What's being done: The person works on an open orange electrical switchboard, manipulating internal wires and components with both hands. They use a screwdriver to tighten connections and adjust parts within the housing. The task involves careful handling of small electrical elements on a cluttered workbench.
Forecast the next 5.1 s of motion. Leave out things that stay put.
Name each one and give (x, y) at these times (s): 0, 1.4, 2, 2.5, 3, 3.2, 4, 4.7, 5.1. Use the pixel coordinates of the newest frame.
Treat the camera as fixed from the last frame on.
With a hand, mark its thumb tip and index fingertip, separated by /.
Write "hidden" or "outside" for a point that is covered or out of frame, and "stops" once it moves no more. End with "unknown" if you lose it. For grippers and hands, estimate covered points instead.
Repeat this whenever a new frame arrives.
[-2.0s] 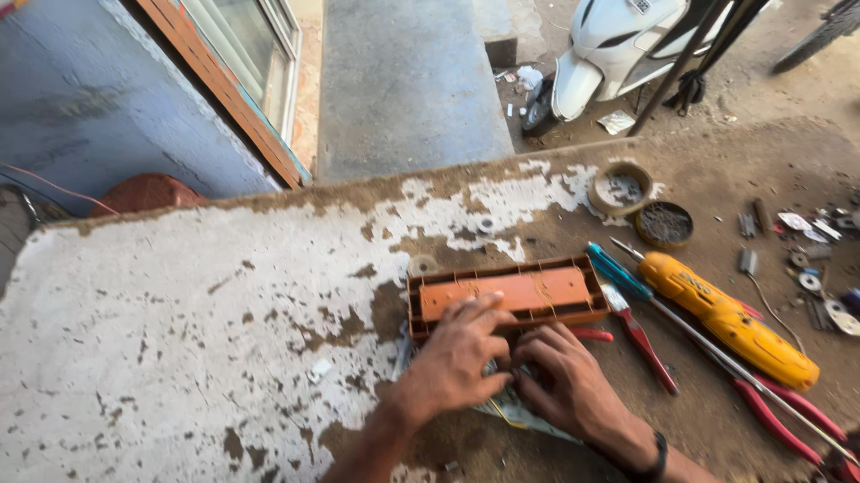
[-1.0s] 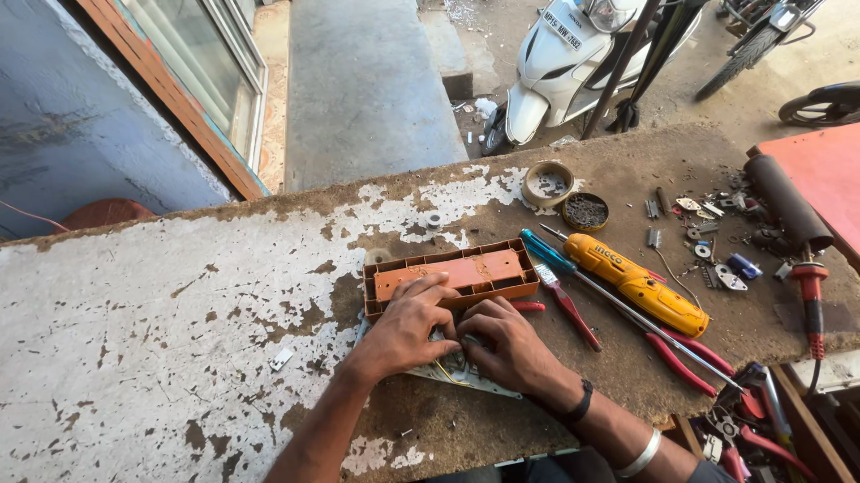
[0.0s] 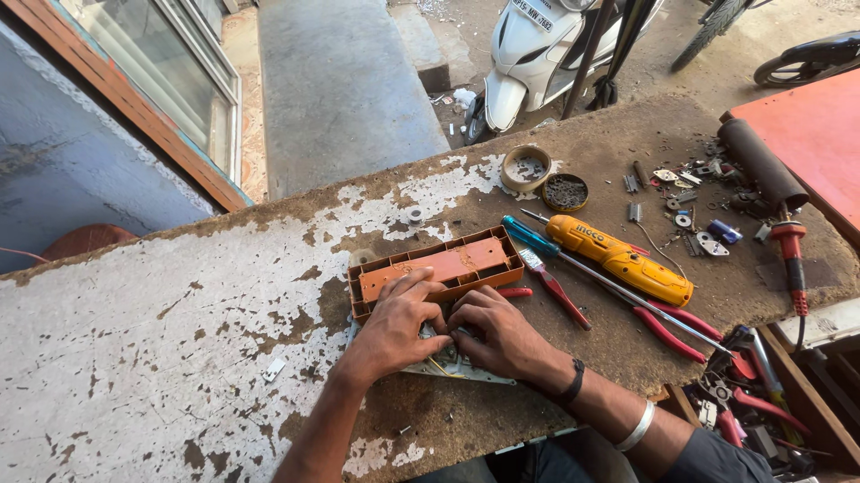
left hand: (448, 349)/(436, 341) (442, 345)/(436, 327) (445, 349)/(438, 331) (455, 337)/(448, 324) (444, 344)/(432, 341) stops
right hand: (454, 338)/(454, 330) (466, 345)/(467, 333) (467, 346)/(468, 334) (469, 336)/(464, 322) (451, 332)/(448, 322) (462, 331)/(455, 326) (475, 336)/(455, 333) (475, 328)/(462, 330) (477, 335)/(459, 333)

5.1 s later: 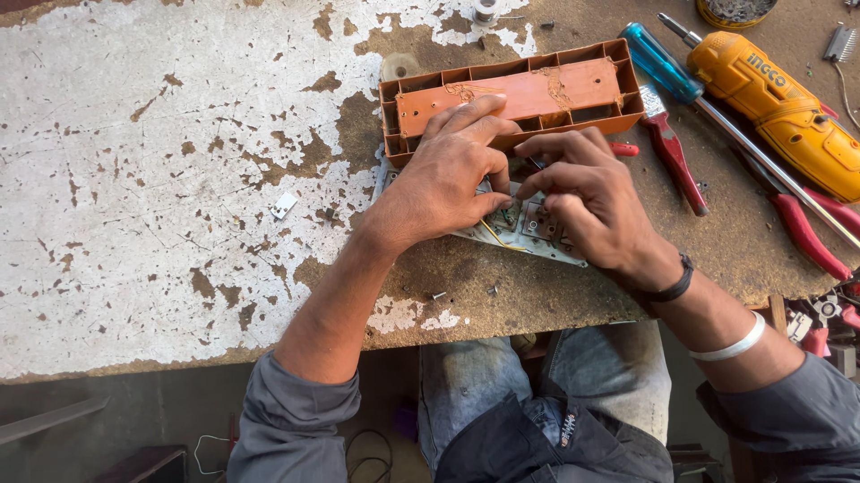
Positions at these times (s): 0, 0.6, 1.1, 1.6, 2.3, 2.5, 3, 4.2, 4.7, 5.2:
left hand: (507, 209)/(494, 201) (505, 207)/(492, 202) (511, 207)/(494, 200) (509, 210)/(494, 196) (506, 210)/(490, 192) (505, 210)/(491, 191) (506, 207)/(493, 190) (496, 218)/(494, 199) (520, 202)/(521, 171) (511, 201)/(510, 175)
right hand: (558, 203)/(528, 195) (554, 222)/(524, 202) (520, 207)/(518, 190) (518, 192)/(516, 186) (535, 195)/(508, 183) (541, 199)/(512, 180) (542, 204)/(516, 190) (531, 186)/(533, 171) unknown

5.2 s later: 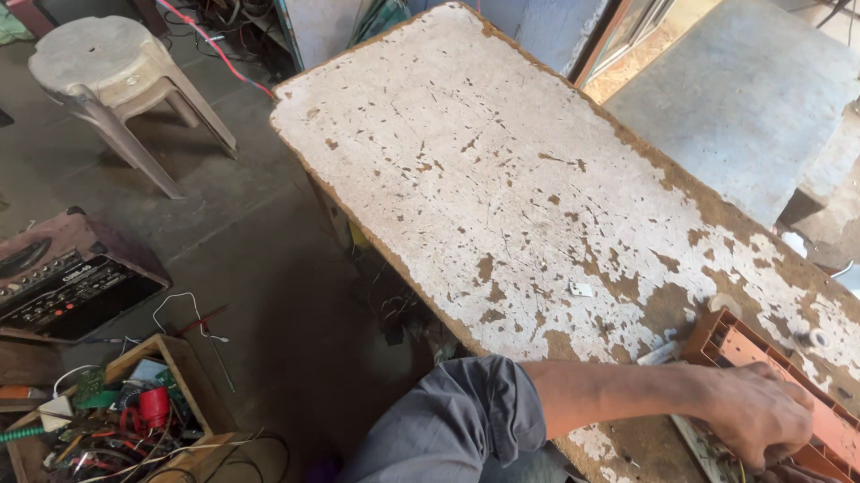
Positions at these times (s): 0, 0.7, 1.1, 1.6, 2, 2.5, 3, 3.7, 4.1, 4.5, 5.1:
left hand: (751, 469)/(765, 452) (776, 472)/(775, 457) (763, 469)/(759, 450) stops
right hand: (754, 463)/(763, 459) outside/(800, 473) outside/(805, 478) outside/(807, 480) outside/(813, 480) outside/(807, 477) outside/(802, 477) outside/(807, 479) outside/(808, 479) outside/(809, 482) outside/(818, 480)

